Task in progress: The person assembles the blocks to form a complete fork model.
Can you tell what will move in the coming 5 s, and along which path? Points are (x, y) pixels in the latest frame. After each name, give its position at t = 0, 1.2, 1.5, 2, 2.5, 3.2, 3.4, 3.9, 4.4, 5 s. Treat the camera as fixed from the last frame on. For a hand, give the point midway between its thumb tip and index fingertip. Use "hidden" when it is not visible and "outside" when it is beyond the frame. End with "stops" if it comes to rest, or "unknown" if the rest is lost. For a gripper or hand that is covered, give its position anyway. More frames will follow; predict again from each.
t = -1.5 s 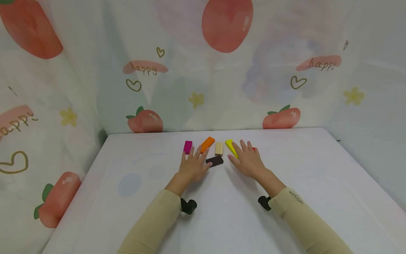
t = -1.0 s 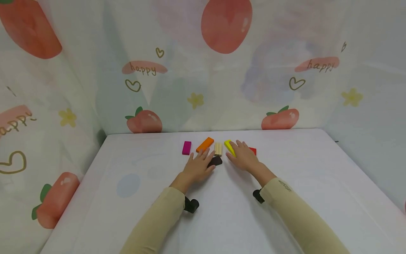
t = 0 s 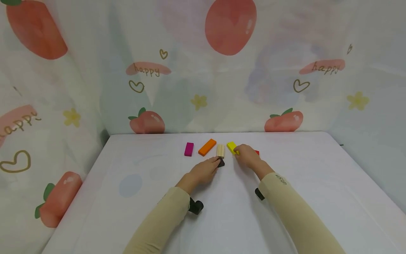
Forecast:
dark brown block: (219, 163) (220, 164) (220, 165) (220, 167) (221, 172) (220, 180) (220, 182) (221, 187) (221, 189) (219, 194)
yellow block: (233, 149) (233, 150) (233, 151) (233, 154) (234, 158) (232, 166) (231, 168) (229, 170) (226, 171) (226, 172)
left hand: (227, 165) (225, 166) (225, 167) (225, 171) (225, 174) (225, 184) (225, 185) (225, 189) (224, 193) (226, 196)
right hand: (242, 153) (241, 156) (241, 157) (240, 160) (239, 165) (237, 171) (237, 172) (234, 174) (231, 174) (230, 170)

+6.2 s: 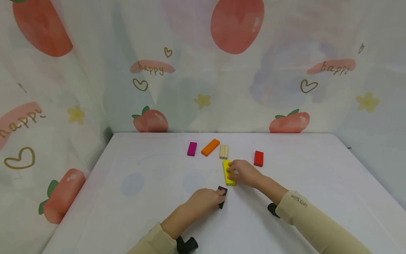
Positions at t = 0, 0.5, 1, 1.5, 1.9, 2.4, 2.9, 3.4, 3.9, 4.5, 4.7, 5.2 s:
dark brown block: (222, 197) (223, 200) (224, 202) (226, 203) stops
yellow block: (229, 173) (228, 174) (227, 176) (226, 177) stops
left hand: (229, 202) (232, 206) (235, 208) (236, 210) (238, 210) (240, 210) (240, 210) (238, 209) (239, 210) (239, 211) (240, 210) (239, 195)
right hand: (235, 174) (234, 176) (232, 178) (232, 179) (231, 180) stops

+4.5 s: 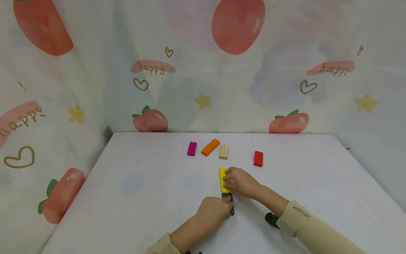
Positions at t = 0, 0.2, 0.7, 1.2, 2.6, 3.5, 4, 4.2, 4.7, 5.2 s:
orange block: (211, 147) (211, 147) (211, 147) (211, 147) (210, 146) (221, 141) (227, 140) (229, 139) (234, 142) (234, 142)
left hand: (239, 211) (240, 210) (239, 195) stops
right hand: (231, 183) (230, 182) (226, 166) (227, 155) (218, 152) (228, 147) (234, 145) (237, 143) (243, 145) (242, 144)

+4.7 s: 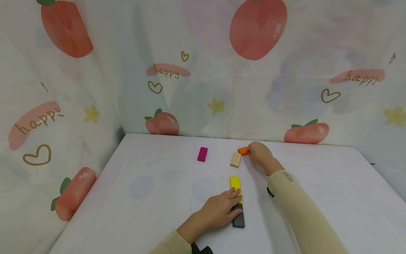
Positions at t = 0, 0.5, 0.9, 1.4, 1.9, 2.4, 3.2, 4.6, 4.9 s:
orange block: (247, 150) (247, 150) (249, 152) (249, 156) (247, 160) (245, 164) (241, 165) (238, 169) (237, 170)
right hand: (256, 153) (255, 152) (257, 153) (257, 158) (255, 162) (252, 165) (248, 169) stops

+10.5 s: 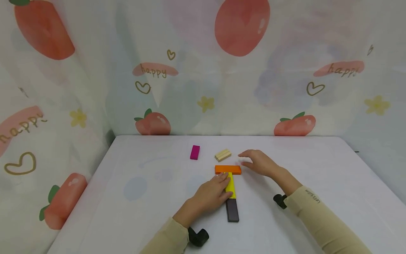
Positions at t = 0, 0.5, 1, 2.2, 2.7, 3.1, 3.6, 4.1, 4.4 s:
red block: (262, 162) (262, 162) (263, 164) (259, 161) (254, 160) (247, 159) (243, 158) (240, 158) (238, 157)
right hand: (248, 160) (257, 158) (266, 161) (265, 165) (259, 164) (254, 163) (250, 163) stops

